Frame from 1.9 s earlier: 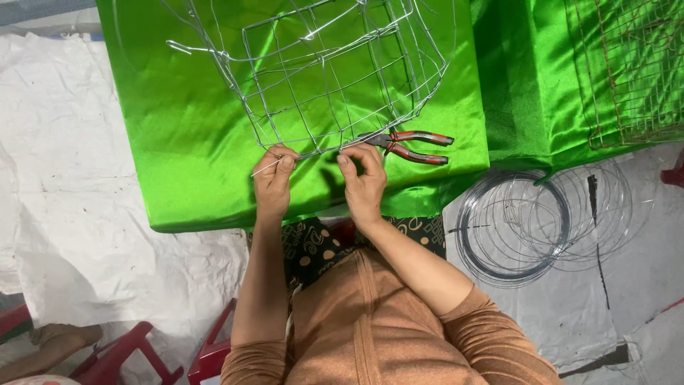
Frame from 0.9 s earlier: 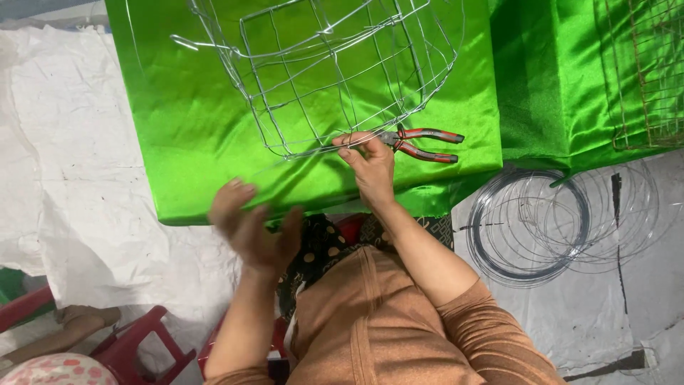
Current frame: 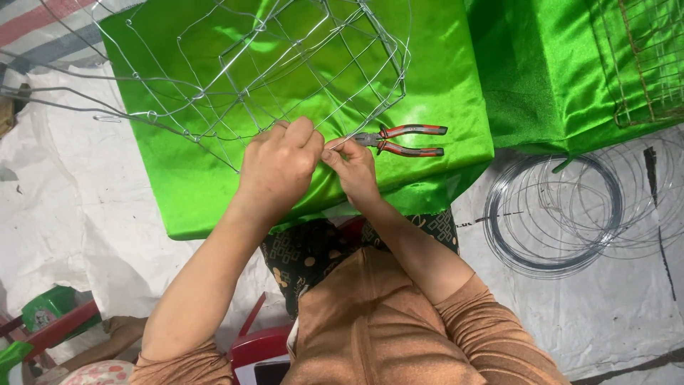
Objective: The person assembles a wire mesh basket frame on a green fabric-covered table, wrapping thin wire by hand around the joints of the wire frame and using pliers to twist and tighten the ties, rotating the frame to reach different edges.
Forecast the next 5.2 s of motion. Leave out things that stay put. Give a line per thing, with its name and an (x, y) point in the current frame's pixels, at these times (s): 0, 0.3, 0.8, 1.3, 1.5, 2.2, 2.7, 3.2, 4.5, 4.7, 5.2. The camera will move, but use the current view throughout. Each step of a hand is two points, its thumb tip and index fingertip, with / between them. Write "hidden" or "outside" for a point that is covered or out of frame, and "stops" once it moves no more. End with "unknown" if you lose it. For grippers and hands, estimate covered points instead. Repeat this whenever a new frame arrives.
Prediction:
left hand: (320, 140)/(308, 152) (318, 138)/(306, 148) (325, 152)/(342, 141) (336, 156)/(326, 144) (335, 156)/(329, 150) (327, 153)/(323, 153) (329, 155)/(323, 154) (302, 158)/(296, 160) (308, 153)/(303, 156) stops
right hand: (321, 151)/(321, 151) (317, 147)/(318, 152) (336, 156)/(345, 135) (376, 128)/(386, 111) (362, 125)/(368, 116) (353, 131)/(375, 125) (363, 127)/(376, 123) (396, 117)/(402, 94) (353, 130)/(349, 122) (349, 134)/(351, 118) (332, 130)/(360, 131)

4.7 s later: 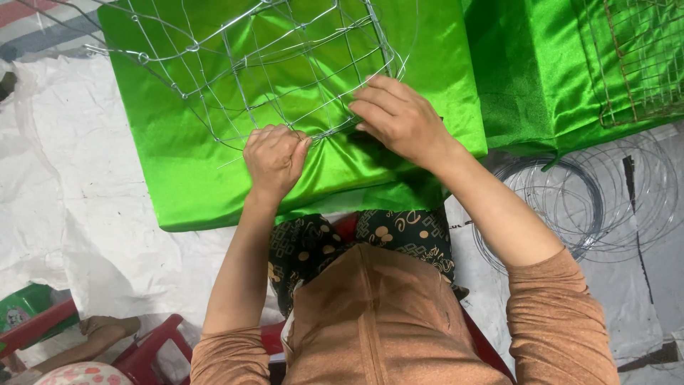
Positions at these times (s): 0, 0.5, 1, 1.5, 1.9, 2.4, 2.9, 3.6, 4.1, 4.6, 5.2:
silver wire mesh basket frame: (278, 59) (279, 63) (283, 59) (248, 66) (228, 72) (223, 85) (234, 92) (228, 86) (225, 86) (228, 91) (233, 80)
left hand: (308, 139)/(303, 144) (307, 137)/(301, 143) (308, 137)/(302, 124) (255, 140)/(254, 142) (200, 156)/(180, 141) (298, 176)/(288, 164) (297, 164)/(298, 177) (288, 165)/(288, 152) (274, 169)/(273, 155) (270, 168)/(268, 151) (275, 172)/(272, 150)
right hand: (350, 121)/(352, 106) (332, 119)/(359, 122) (334, 120)/(347, 112) (395, 105)/(396, 93) (324, 137)/(327, 129) (322, 143)/(323, 141) (308, 172)/(311, 179) (329, 207)/(329, 201) (292, 157)/(302, 148) (295, 152)/(309, 147) (289, 184)/(307, 162)

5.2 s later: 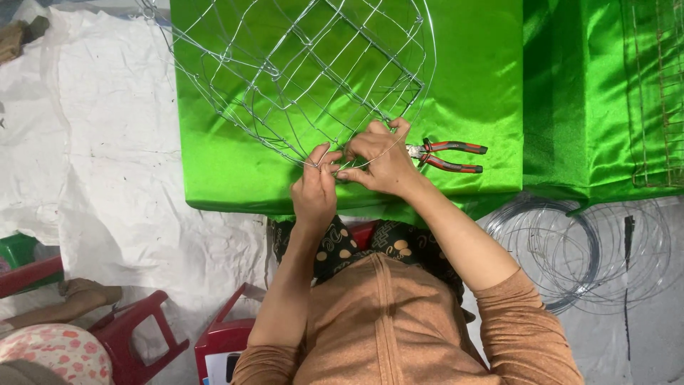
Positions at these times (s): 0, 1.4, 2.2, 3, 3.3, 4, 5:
silver wire mesh basket frame: (305, 70) (299, 63) (293, 59) (302, 54) (305, 51) (300, 57) (302, 60)
left hand: (323, 166)/(326, 144) (332, 174)/(340, 159) (306, 97)/(302, 108) (301, 105)/(302, 110) (300, 105)/(303, 110) (299, 100)/(302, 98) (313, 89)/(303, 103)
right hand: (335, 180)/(352, 162) (332, 87)/(314, 77) (319, 85)/(317, 93) (311, 88)/(309, 84) (319, 85)/(315, 81) (313, 104)/(309, 76) (339, 73)/(330, 60)

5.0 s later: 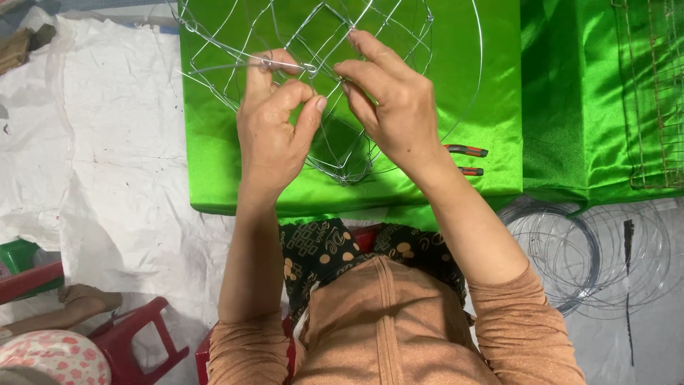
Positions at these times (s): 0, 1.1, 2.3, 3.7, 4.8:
silver wire mesh basket frame: (312, 66) (314, 60) (307, 56) stops
left hand: (322, 94)/(312, 108) (316, 99)/(317, 98) (302, 109)/(263, 100) (302, 28)/outside (275, 29)/(233, 16)
right hand: (346, 79)/(339, 67) (329, 72)/(343, 80) (236, 82)/(221, 61) (322, 74)/(322, 75) (316, 80)/(323, 78)

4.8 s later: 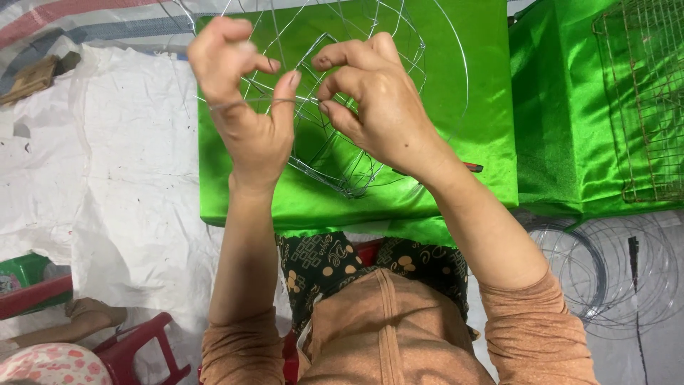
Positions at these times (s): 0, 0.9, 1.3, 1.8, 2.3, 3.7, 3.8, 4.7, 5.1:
silver wire mesh basket frame: (310, 80) (313, 76) (313, 76) (326, 71) (329, 71) (345, 81) (344, 80) (332, 92) (322, 105)
left hand: (285, 61)/(251, 53) (283, 69)/(298, 40) (317, 92)/(302, 88) (332, 89)/(316, 93) (325, 83)/(311, 91) (354, 24)/outside (361, 13)/outside (339, 208)/(336, 200) (362, 200)/(362, 187)
right hand: (320, 103)/(326, 101) (311, 93)/(326, 93) (326, 69)/(336, 71) (344, 68)/(349, 74) (357, 64)/(358, 75) (363, 76)/(358, 71) (361, 78)/(350, 56) (395, 175)/(393, 171) (378, 181)/(375, 184)

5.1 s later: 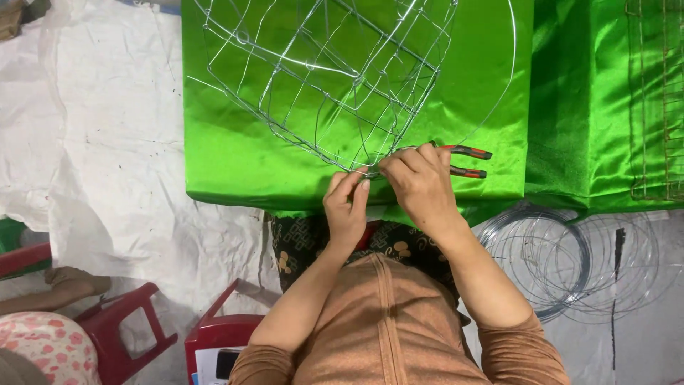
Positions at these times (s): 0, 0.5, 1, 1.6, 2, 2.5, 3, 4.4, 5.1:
silver wire mesh basket frame: (326, 73) (327, 75) (338, 68) (340, 73) (337, 72) (348, 87) (348, 91) (358, 93) (330, 97)
red and black pliers: (460, 160) (460, 160) (460, 160) (438, 151) (437, 233) (377, 205) (378, 206) (406, 211) (399, 211)
left hand: (363, 181)/(364, 168) (359, 178)/(366, 175) (354, 172)/(362, 169) (351, 160)/(359, 159) (346, 166)/(338, 154) (357, 160)/(353, 150) (355, 155)/(354, 153) (377, 159)/(375, 162) (367, 158)/(364, 160)
right hand: (383, 163)/(380, 166) (374, 172)/(376, 176) (379, 182)/(370, 180) (447, 164)/(463, 162) (436, 265)/(434, 257) (383, 248)/(367, 214) (378, 250)/(369, 213) (407, 235)/(398, 222) (393, 236)/(393, 226)

